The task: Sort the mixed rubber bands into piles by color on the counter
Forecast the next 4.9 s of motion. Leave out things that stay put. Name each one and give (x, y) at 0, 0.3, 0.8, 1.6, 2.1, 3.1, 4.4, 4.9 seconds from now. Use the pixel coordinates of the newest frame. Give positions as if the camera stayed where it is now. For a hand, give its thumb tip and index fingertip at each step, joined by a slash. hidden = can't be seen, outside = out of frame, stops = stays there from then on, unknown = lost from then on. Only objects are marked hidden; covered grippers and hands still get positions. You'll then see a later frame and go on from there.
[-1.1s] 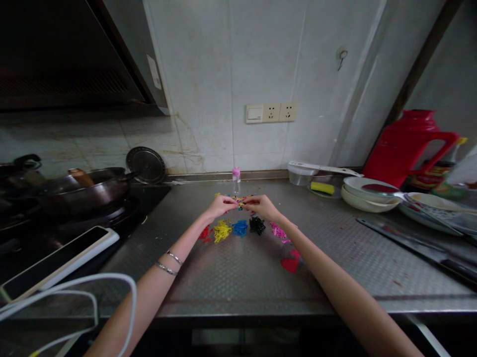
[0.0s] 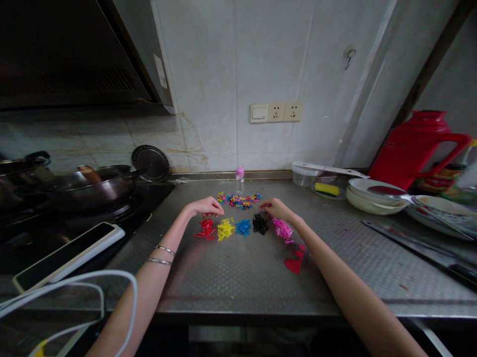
blue rubber band: hidden hidden hidden hidden hidden (220, 204) (242, 218) hidden
left hand: (223, 215)/(223, 216) (224, 210)/(223, 212) (223, 206)/(222, 208) (222, 206)/(222, 209) (222, 206)/(221, 208) (221, 205)/(220, 204) (241, 222)/(243, 221) (236, 218)/(238, 218)
right hand: (265, 209)/(259, 208) (265, 213)/(257, 210) (264, 214)/(256, 210) (263, 212)/(255, 210) (264, 210)/(257, 206) (267, 209)/(260, 206) (259, 210)/(252, 207) (252, 219)/(243, 216)

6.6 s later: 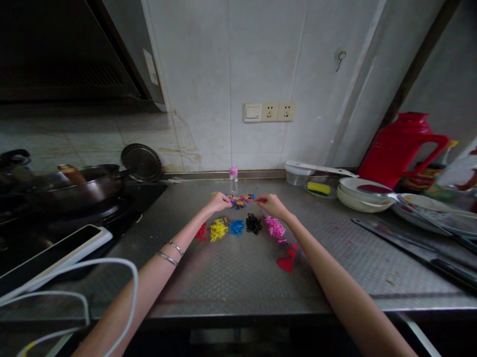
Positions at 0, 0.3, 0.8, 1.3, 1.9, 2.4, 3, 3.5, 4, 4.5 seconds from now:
black rubber band: (230, 203) (252, 219) hidden hidden hidden hidden hidden hidden hidden hidden
pink rubber band: hidden hidden hidden hidden hidden hidden hidden (224, 201) (225, 195) (268, 217)
left hand: (231, 206)/(232, 208) (252, 219)/(252, 219) (223, 201)/(224, 202) (214, 201)/(216, 201) (215, 202)/(218, 204) (217, 204)/(220, 205) (225, 203)/(222, 203) (225, 201)/(225, 204) (226, 195)/(228, 197) (269, 218)/(269, 219)
right hand: (259, 204)/(254, 201) (259, 205)/(254, 202) (257, 208)/(251, 206) (249, 206)/(242, 202) (250, 205)/(243, 201) (244, 213)/(236, 211) (253, 195)/(250, 197) (256, 197)/(252, 197) (261, 197)/(256, 195) (264, 197)/(258, 195)

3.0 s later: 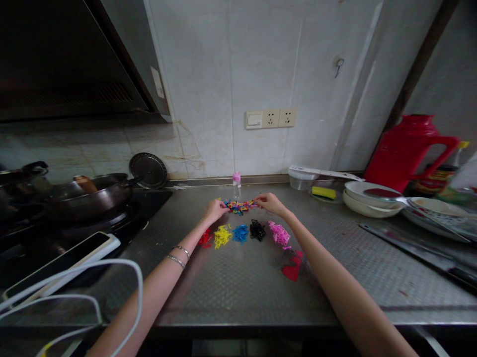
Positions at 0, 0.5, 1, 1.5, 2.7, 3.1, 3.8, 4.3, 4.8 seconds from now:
pink rubber band: hidden (228, 207) (229, 202) (273, 223) hidden hidden hidden hidden hidden
left hand: (229, 209)/(226, 209) (229, 207)/(229, 210) (230, 201)/(232, 203) (273, 224)/(273, 225) (215, 205)/(219, 203) (212, 204)/(216, 203) (216, 206)/(221, 204) (219, 209)/(227, 207) (237, 214)/(237, 214)
right hand: (256, 201)/(254, 202) (259, 203)/(255, 202) (264, 202)/(259, 201) (268, 202)/(262, 201) (256, 209)/(252, 207) (257, 206)/(252, 205) (269, 209)/(262, 203) (278, 218)/(267, 213) (274, 214)/(268, 212)

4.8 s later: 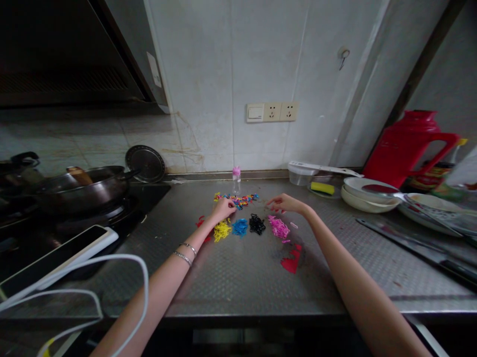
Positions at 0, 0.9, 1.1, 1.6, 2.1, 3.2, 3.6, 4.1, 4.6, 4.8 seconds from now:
blue rubber band: (235, 207) (238, 213) (240, 220) hidden hidden hidden hidden hidden hidden hidden
blue rubber band: hidden hidden hidden hidden (243, 203) (240, 207) (242, 208) (240, 215) hidden hidden
left hand: (236, 209)/(236, 209) (237, 214)/(239, 215) (240, 221)/(242, 221) (227, 201)/(226, 204) (220, 199)/(219, 205) (223, 202)/(224, 205) (224, 203)/(225, 206) (224, 203)/(225, 205) (224, 203)/(225, 205) (229, 205)/(230, 206)
right hand: (273, 209)/(266, 206) (272, 208)/(266, 208) (272, 208)/(266, 208) (271, 206)/(265, 205) (246, 208)/(242, 205) (248, 217)/(237, 210) (252, 217)/(242, 211) (249, 222)/(240, 216) (259, 216)/(248, 207) (265, 210)/(257, 202)

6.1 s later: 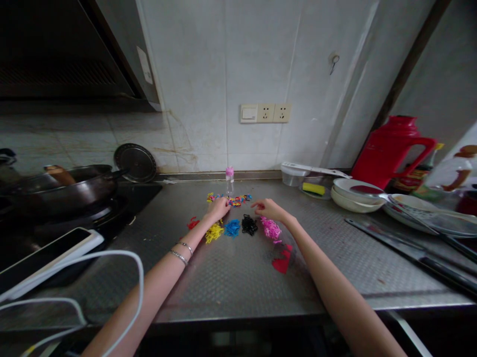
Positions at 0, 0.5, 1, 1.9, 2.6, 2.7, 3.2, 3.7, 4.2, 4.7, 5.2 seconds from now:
red rubber band: hidden hidden hidden hidden (240, 200) (240, 200) (199, 214) hidden hidden hidden hidden
left hand: (231, 206)/(228, 209) (230, 208)/(231, 211) (229, 218)/(233, 215) (221, 202)/(222, 202) (220, 202)/(221, 202) (219, 201)/(221, 201) (202, 192)/(203, 188) (206, 196)/(209, 194) (214, 201)/(216, 201) (219, 203)/(222, 201) (220, 203)/(223, 201)
right hand: (258, 211)/(252, 208) (259, 212)/(252, 209) (258, 209)/(252, 207) (241, 207)/(239, 208) (243, 204)/(240, 200) (242, 203)/(239, 199) (206, 219)/(198, 216) (237, 204)/(232, 203) (240, 208)/(237, 208) (241, 207)/(237, 207) (245, 204)/(239, 202)

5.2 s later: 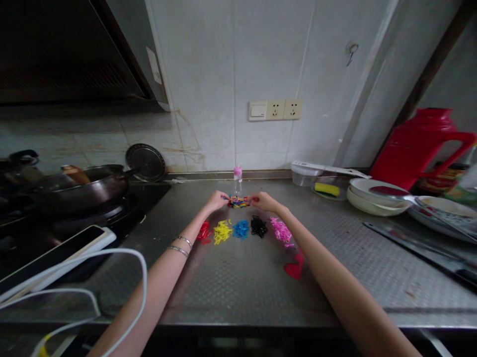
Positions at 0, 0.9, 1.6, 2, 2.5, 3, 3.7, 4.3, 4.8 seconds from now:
black rubber band: hidden (229, 202) (226, 197) (236, 196) (256, 218) hidden hidden hidden hidden
yellow rubber band: hidden hidden hidden hidden hidden hidden (253, 195) (217, 203) (218, 209)
left hand: (229, 202)/(231, 201) (230, 205)/(231, 204) (226, 199)/(227, 199) (233, 197)/(234, 197) (253, 220)/(257, 219) (238, 202)/(239, 202) (225, 196)/(226, 196) (214, 190)/(215, 190) (216, 198)/(216, 197)
right hand: (254, 205)/(248, 203) (259, 208)/(253, 205) (259, 209)/(254, 207) (261, 205)/(255, 204) (262, 205)/(257, 203) (254, 203)/(252, 200) (255, 195)/(252, 189) (222, 209)/(215, 202) (222, 214)/(214, 210)

